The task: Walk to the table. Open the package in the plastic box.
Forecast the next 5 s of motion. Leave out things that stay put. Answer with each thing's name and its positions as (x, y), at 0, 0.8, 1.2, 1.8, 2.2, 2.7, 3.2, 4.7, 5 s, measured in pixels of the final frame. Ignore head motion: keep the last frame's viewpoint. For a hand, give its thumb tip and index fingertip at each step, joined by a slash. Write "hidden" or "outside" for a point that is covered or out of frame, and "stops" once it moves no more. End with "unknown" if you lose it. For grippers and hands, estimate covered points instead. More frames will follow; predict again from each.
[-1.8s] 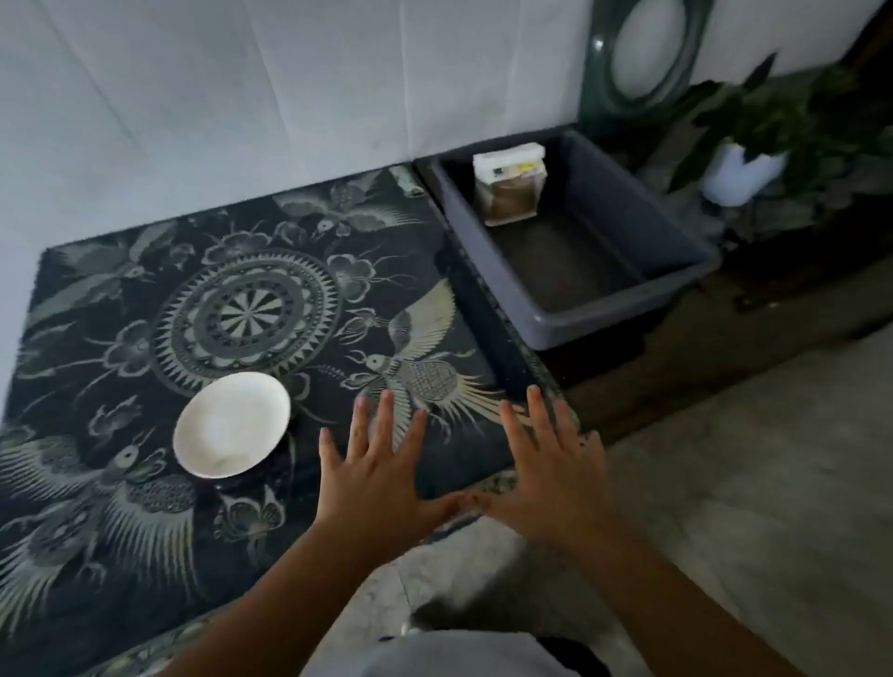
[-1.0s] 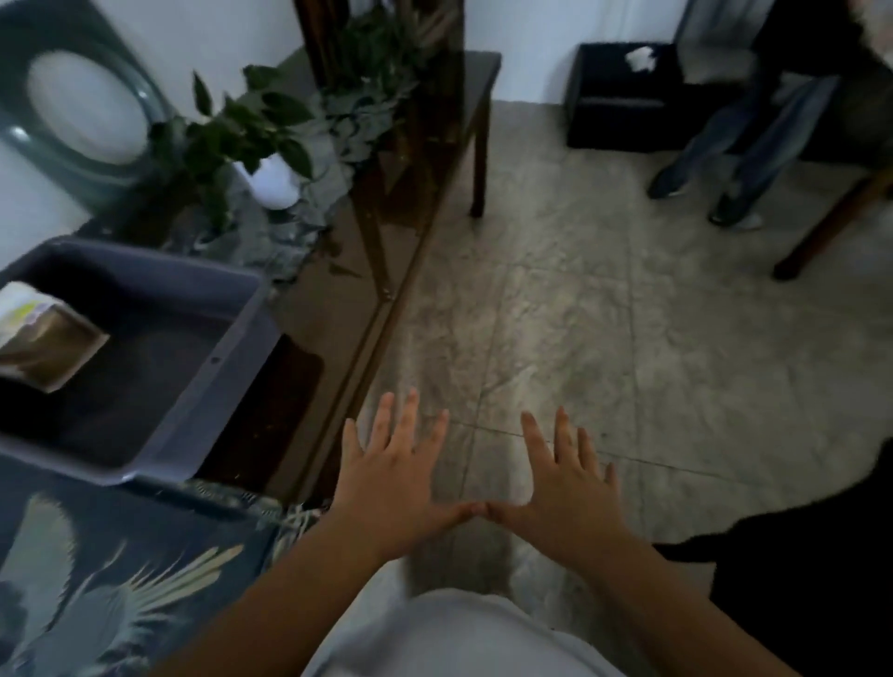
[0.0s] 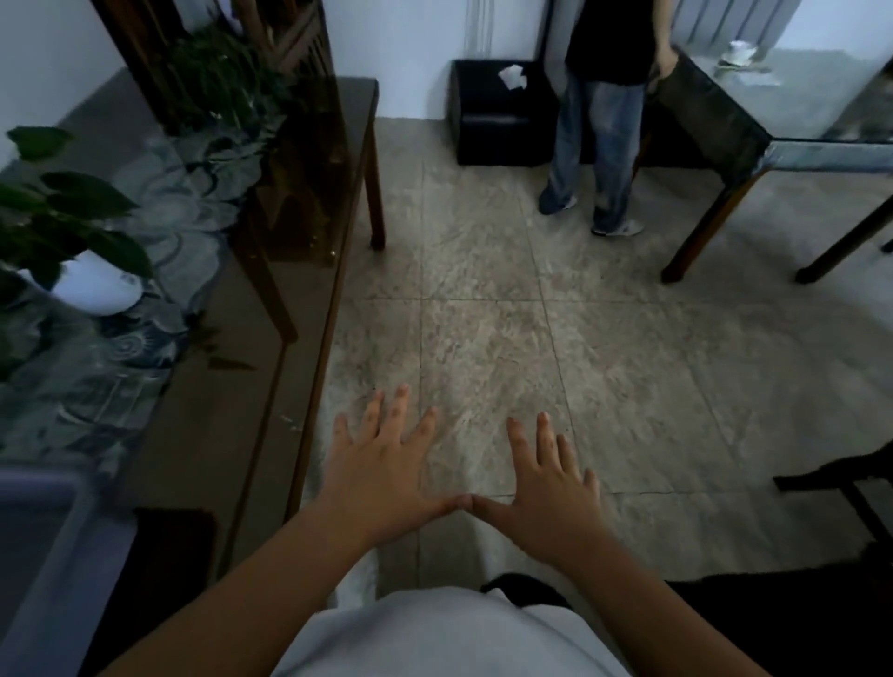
left hand: (473, 493)/(431, 399) (202, 557)/(72, 617) outside outside outside outside outside outside outside
right hand: (462, 497)/(515, 412) (195, 575)/(119, 497) outside/(27, 623) outside outside outside outside outside outside

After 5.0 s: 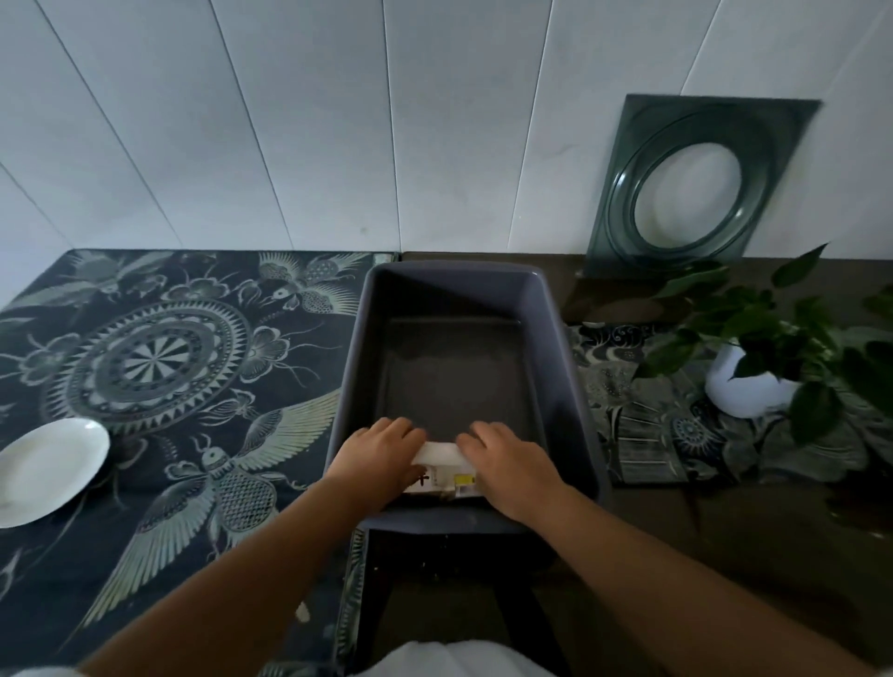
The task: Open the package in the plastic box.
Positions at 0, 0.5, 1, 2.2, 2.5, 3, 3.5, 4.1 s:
white paper bread bag: (442, 472) (443, 475) (445, 475) (442, 476) (445, 476) (457, 476) (448, 447) (446, 455)
left hand: (422, 470)/(422, 439) (399, 456)/(401, 458) (416, 458)/(419, 434) (414, 457)/(418, 449) (419, 445)/(423, 445) (434, 478)/(438, 467) (420, 486)/(449, 468) (393, 529)/(422, 475)
right hand: (477, 470)/(463, 439) (480, 454)/(478, 452) (475, 449)/(471, 450) (463, 472)/(465, 451) (469, 454)/(473, 473) (469, 456)/(465, 473) (470, 392)/(463, 383) (520, 526)/(485, 465)

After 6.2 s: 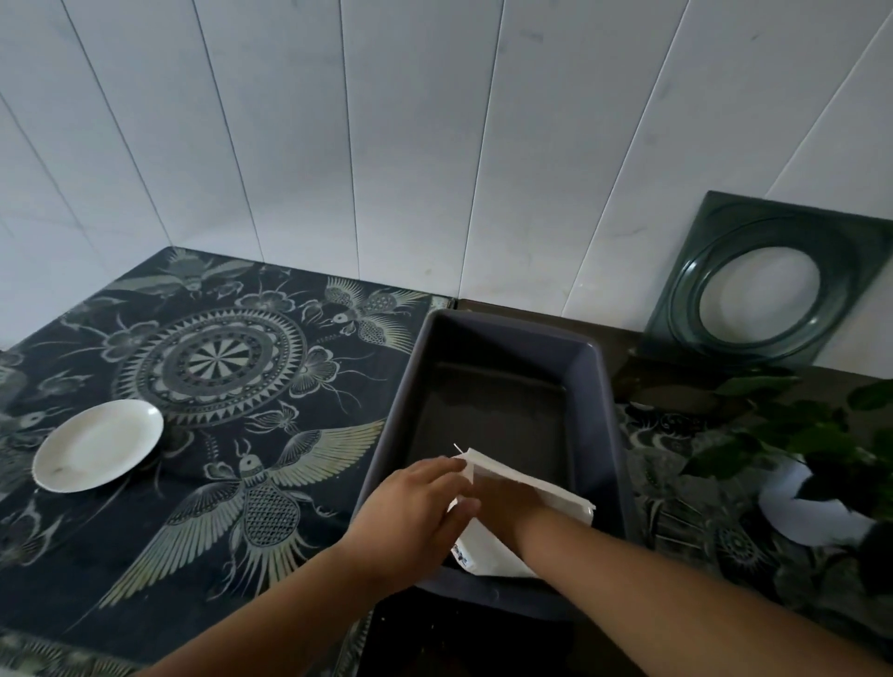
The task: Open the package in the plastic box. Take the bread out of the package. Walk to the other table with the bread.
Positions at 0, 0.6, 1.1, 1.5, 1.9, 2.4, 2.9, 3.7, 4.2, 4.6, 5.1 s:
white paper bread bag: (513, 519) (523, 532) (493, 566) (502, 594) (502, 594) (502, 594) (502, 594) hidden hidden hidden hidden
stack of brown bread slices: hidden hidden (511, 475) (534, 430) (507, 492) (522, 546) outside hidden hidden outside outside
left hand: (475, 498)/(476, 486) (490, 555)/(500, 472) (508, 519)/(496, 431) (514, 420)/(510, 390) (500, 478)/(500, 456) (488, 546)/(488, 514) outside/(275, 676) unknown
right hand: (471, 491)/(472, 480) (469, 532)/(465, 505) (508, 461)/(495, 440) (546, 397)/(592, 278) (545, 491)/(541, 473) (556, 538)/(545, 521) (352, 649)/(349, 609) unknown

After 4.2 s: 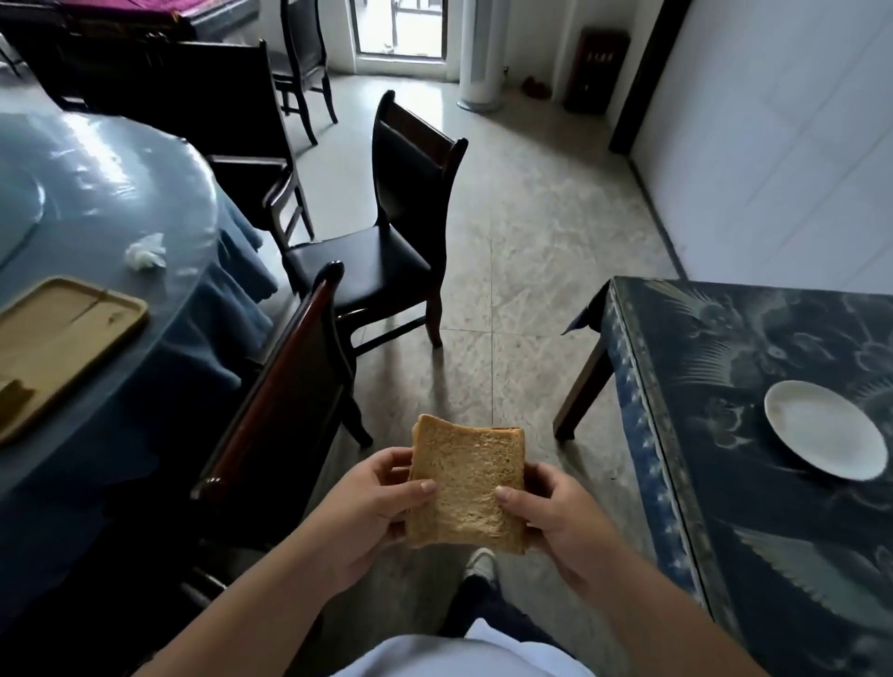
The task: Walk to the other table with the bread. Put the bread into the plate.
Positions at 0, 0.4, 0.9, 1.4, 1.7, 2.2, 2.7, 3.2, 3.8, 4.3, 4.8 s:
stack of brown bread slices: (467, 484) (495, 325) (508, 241) (618, 268) (658, 312) (722, 342) (790, 367) (862, 401) (861, 403) (847, 402) (848, 398)
left hand: (439, 492)/(432, 463) (477, 321)/(468, 314) (492, 228)/(493, 232) (606, 248)/(621, 249) (651, 290)/(668, 296) (706, 322)/(726, 325) (775, 347)/(789, 347) (850, 379)/(855, 378) (856, 389)/(854, 386) (841, 387)/(841, 384) (828, 386)/(827, 383)
right hand: (492, 495)/(496, 471) (513, 330)/(515, 319) (524, 245)/(526, 247) (622, 276)/(632, 285) (657, 322)/(672, 331) (729, 352)/(742, 360) (803, 375)/(817, 381) (866, 411)/(877, 421) (861, 409)/(882, 431) (839, 420)/(870, 437) (840, 410)/(874, 423)

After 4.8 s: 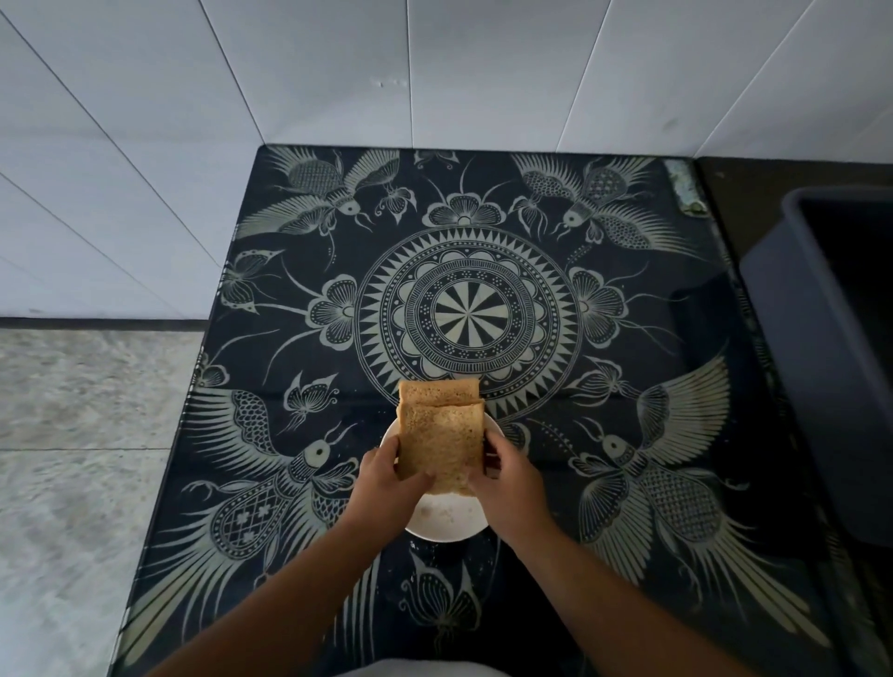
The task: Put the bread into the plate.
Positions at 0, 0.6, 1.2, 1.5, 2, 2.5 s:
stack of brown bread slices: (441, 438) (443, 459) (443, 461) stops
left hand: (431, 470)/(409, 438) (433, 511)/(409, 457) (430, 521)/(421, 467) (435, 529)/(420, 471) (417, 488)/(395, 453) (438, 499)/(429, 451)
right hand: (463, 463)/(473, 422) (465, 506)/(488, 455) (459, 503)/(476, 462) (453, 509)/(473, 470) (456, 495)/(484, 446) (442, 480)/(465, 433)

